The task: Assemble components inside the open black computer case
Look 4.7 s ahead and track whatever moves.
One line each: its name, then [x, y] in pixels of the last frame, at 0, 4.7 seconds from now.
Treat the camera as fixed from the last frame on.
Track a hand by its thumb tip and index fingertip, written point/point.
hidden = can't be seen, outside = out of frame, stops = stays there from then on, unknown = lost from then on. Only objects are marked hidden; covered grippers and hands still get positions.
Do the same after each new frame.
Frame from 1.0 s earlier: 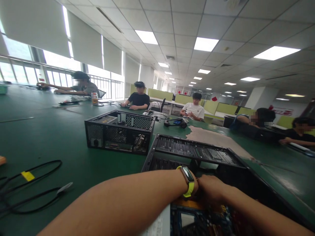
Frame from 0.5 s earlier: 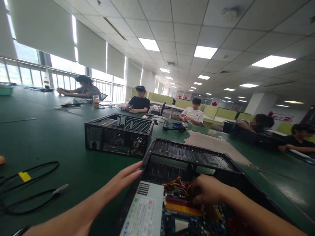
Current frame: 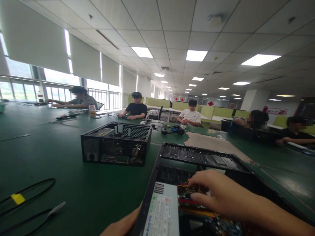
small open black computer case with perforated panels: [117, 143] [133, 151]
right hand: [194, 200]/[189, 195] [145, 156]/[149, 158]

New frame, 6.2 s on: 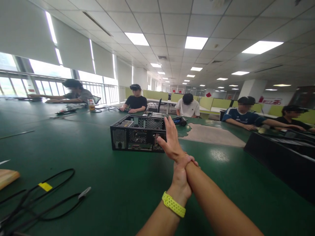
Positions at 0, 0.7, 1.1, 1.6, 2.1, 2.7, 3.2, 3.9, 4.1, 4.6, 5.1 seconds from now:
left hand: [191, 156]/[186, 155] [189, 156]/[184, 156] [193, 155]/[187, 149] [193, 154]/[187, 149] [195, 159]/[188, 155] [204, 167]/[201, 168] [199, 164]/[198, 167] [211, 174]/[214, 170] [223, 186]/[225, 182] outside/[270, 230] [219, 177]/[233, 183]

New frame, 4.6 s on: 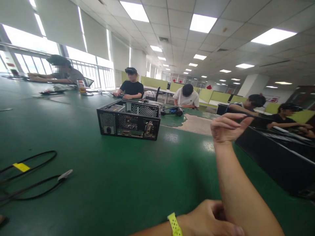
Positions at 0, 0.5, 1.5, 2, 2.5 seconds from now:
large open black computer case with red card: [282, 157] [282, 157] hidden hidden [283, 169]
left hand: outside/[247, 218] [206, 167]/[219, 174] [185, 150]/[184, 150] [180, 149]/[177, 149] [186, 141]/[182, 138]
right hand: [251, 118]/[246, 114] [241, 114]/[228, 126] unknown

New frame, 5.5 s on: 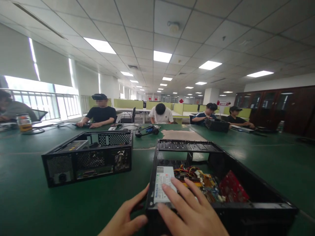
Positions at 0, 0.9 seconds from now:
large open black computer case with red card: [209, 187] [233, 156]
small open black computer case with perforated panels: [90, 157] [96, 154]
left hand: [147, 220]/[151, 190] [120, 151]/[114, 146]
right hand: [161, 228]/[160, 207] [213, 166]/[211, 163]

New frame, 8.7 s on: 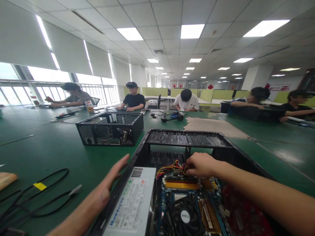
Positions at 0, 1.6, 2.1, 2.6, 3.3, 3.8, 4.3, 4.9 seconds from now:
smartphone in a patterned case: hidden [23, 228] [122, 160] [91, 172] [97, 166] [100, 165] [105, 168] [104, 166]

